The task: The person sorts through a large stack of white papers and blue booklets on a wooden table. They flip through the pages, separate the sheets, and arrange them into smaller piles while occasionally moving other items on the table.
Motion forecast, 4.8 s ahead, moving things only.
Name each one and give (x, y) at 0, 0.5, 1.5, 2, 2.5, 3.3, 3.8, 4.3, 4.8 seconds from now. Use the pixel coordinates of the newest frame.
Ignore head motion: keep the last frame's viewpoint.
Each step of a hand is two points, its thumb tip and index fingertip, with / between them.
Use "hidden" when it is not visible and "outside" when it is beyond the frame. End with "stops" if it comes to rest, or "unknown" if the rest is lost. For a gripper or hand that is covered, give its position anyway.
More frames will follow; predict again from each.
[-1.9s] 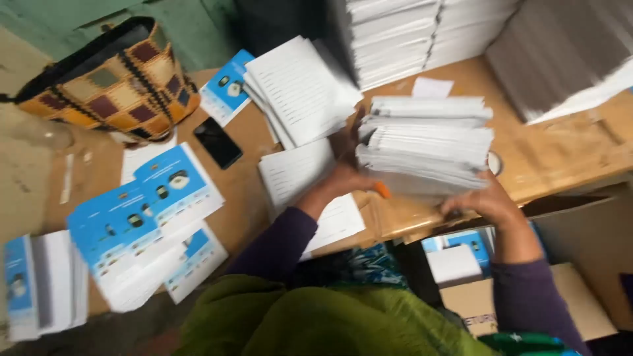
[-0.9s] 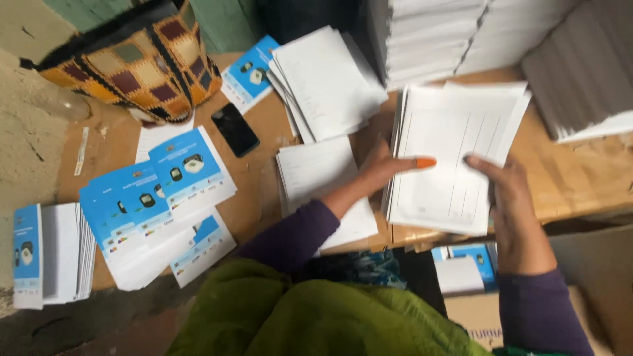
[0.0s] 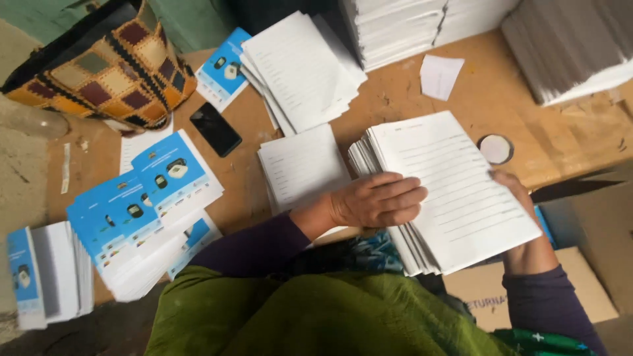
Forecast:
thick stack of lined forms: (445, 193) (443, 192) (355, 246) (307, 186) stops
left hand: (413, 214)/(420, 204) (408, 193)/(409, 197) (284, 241)/(296, 214) (268, 246)/(247, 205) (299, 258)/(301, 245) (265, 262)/(270, 248) (248, 200)/(247, 187) (248, 200)/(252, 191) (248, 199)/(252, 193)
right hand: (483, 186)/(461, 180) (484, 205)/(462, 200) (492, 231)/(401, 227) (345, 188)/(334, 146) (317, 160)/(322, 136) (350, 173)/(322, 173) outside outside outside

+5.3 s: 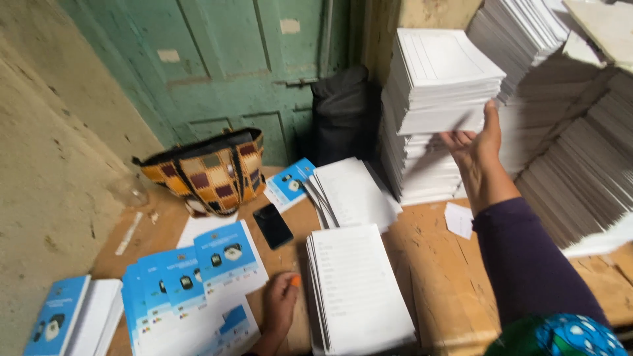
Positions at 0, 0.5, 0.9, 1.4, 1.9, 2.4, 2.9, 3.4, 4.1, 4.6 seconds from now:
thick stack of table-printed forms: (445, 77) (458, 76) (459, 87) (490, 177) (484, 270) (475, 279) (464, 279) stops
thin bunch of table-printed sheets: hidden hidden hidden hidden hidden hidden (471, 276) outside (517, 287) (490, 290)
left hand: (296, 282)/(298, 275) (411, 60)/(427, 88) (443, 84)/(429, 83) (486, 195)/(419, 165) (476, 293)/(426, 251) (442, 291)/(432, 277) (449, 278)/(425, 263) (491, 343)/(504, 336) (408, 333)/(398, 311) (393, 306)/(384, 311)
right hand: (491, 102)/(482, 116) (505, 98)/(492, 103) (513, 114)/(494, 126) (531, 201)/(497, 189) (514, 294)/(508, 290) (516, 308)/(518, 293) (510, 317)/(515, 294) (566, 348)/(519, 317) (534, 316)/(548, 301) (520, 321)/(511, 299)

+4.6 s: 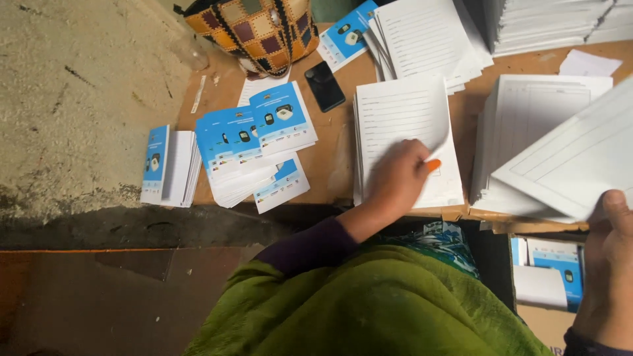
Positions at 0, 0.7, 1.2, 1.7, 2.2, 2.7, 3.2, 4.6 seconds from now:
thin bunch of table-printed sheets: (584, 158) (548, 140) (548, 140) (548, 140) (541, 158) (560, 227) (600, 127) (573, 117)
lined form sheet: (405, 138) (393, 135) (327, 152) (311, 157) (308, 168) stops
left hand: (435, 163)/(423, 167) (338, 152)/(347, 144) (305, 164)/(291, 160) (319, 161)/(303, 138) (497, 151)/(488, 140) (474, 207)/(491, 197) (456, 186)/(415, 161) (381, 151)/(375, 153)
right hand: (611, 194)/(613, 171) (425, 158)/(429, 141) (379, 184)/(371, 166) (581, 177)/(629, 158) (574, 201)/(608, 213) (552, 220)/(547, 184) (578, 189)/(599, 194) (573, 185)/(596, 171)

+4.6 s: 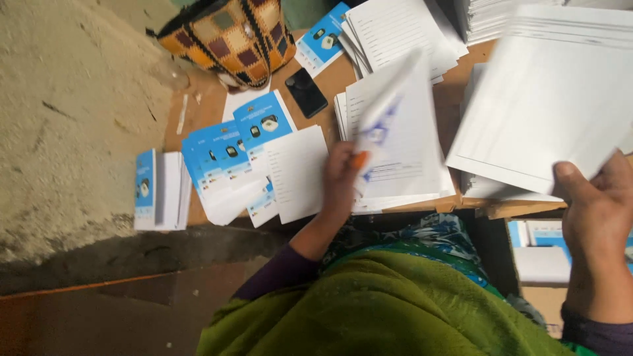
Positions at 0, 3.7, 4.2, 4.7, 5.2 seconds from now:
thin bunch of table-printed sheets: (549, 99) hidden hidden (464, 94) (519, 91)
small set of folded printed forms: (398, 133) (328, 85) (327, 89) (355, 107) (351, 143)
left hand: (364, 155)/(359, 156) (324, 148)/(356, 138) (328, 152)/(359, 149) (348, 170)/(379, 160) (352, 177)/(393, 189)

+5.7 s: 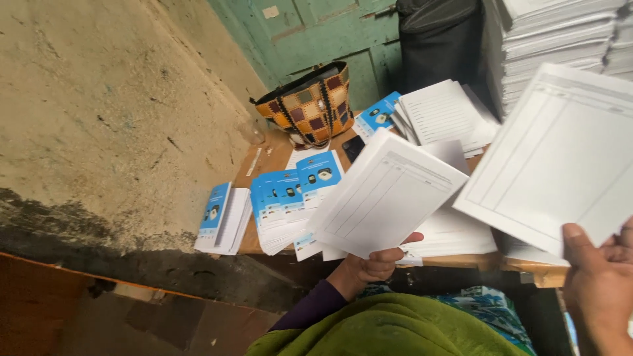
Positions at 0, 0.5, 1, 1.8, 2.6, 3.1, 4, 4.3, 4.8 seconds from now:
thin bunch of table-printed sheets: (554, 158) (503, 186) (569, 189) stops
small set of folded printed forms: (386, 196) (371, 207) (403, 213) (475, 251) (470, 256) (448, 221) (569, 190) outside outside
left hand: (387, 228)/(422, 241) (383, 230)/(412, 247) (410, 245)/(437, 258) (416, 218)/(425, 194) (418, 211)/(419, 206) (396, 171)/(391, 171) (520, 127)/(515, 120) (566, 125)/(564, 116) outside
right hand: (573, 225)/(604, 235) (520, 231)/(547, 213) (461, 215)/(466, 188) (512, 225)/(526, 213) (504, 222)/(520, 225) (498, 216)/(492, 215) outside/(618, 225) outside outside

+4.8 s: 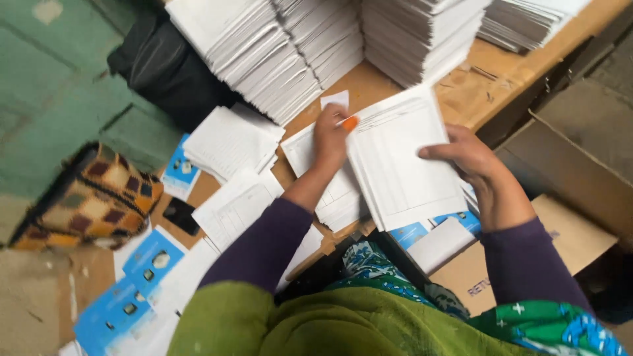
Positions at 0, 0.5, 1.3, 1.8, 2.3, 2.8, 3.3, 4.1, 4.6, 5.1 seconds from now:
small set of folded printed forms: (405, 158) (421, 143) (425, 152) (435, 114) (411, 93) (414, 105) (395, 120) (389, 126) (388, 124) (393, 128)
left hand: (354, 116)/(347, 111) (358, 117)/(371, 104) (371, 114)/(384, 105) (387, 88)/(381, 88) (353, 74)/(351, 69) (356, 93)/(364, 86) (352, 103)/(350, 102) (348, 113)/(344, 110) (350, 114)/(346, 110) (352, 110)/(345, 106)
right hand: (417, 152)/(415, 136) (453, 155)/(456, 143) (460, 145)/(469, 144) (462, 135)/(467, 121) (447, 103)/(434, 109) (453, 88)/(469, 60) (405, 100)/(402, 97) (386, 113)/(387, 108) (418, 126)/(414, 122) (451, 144)/(428, 131)

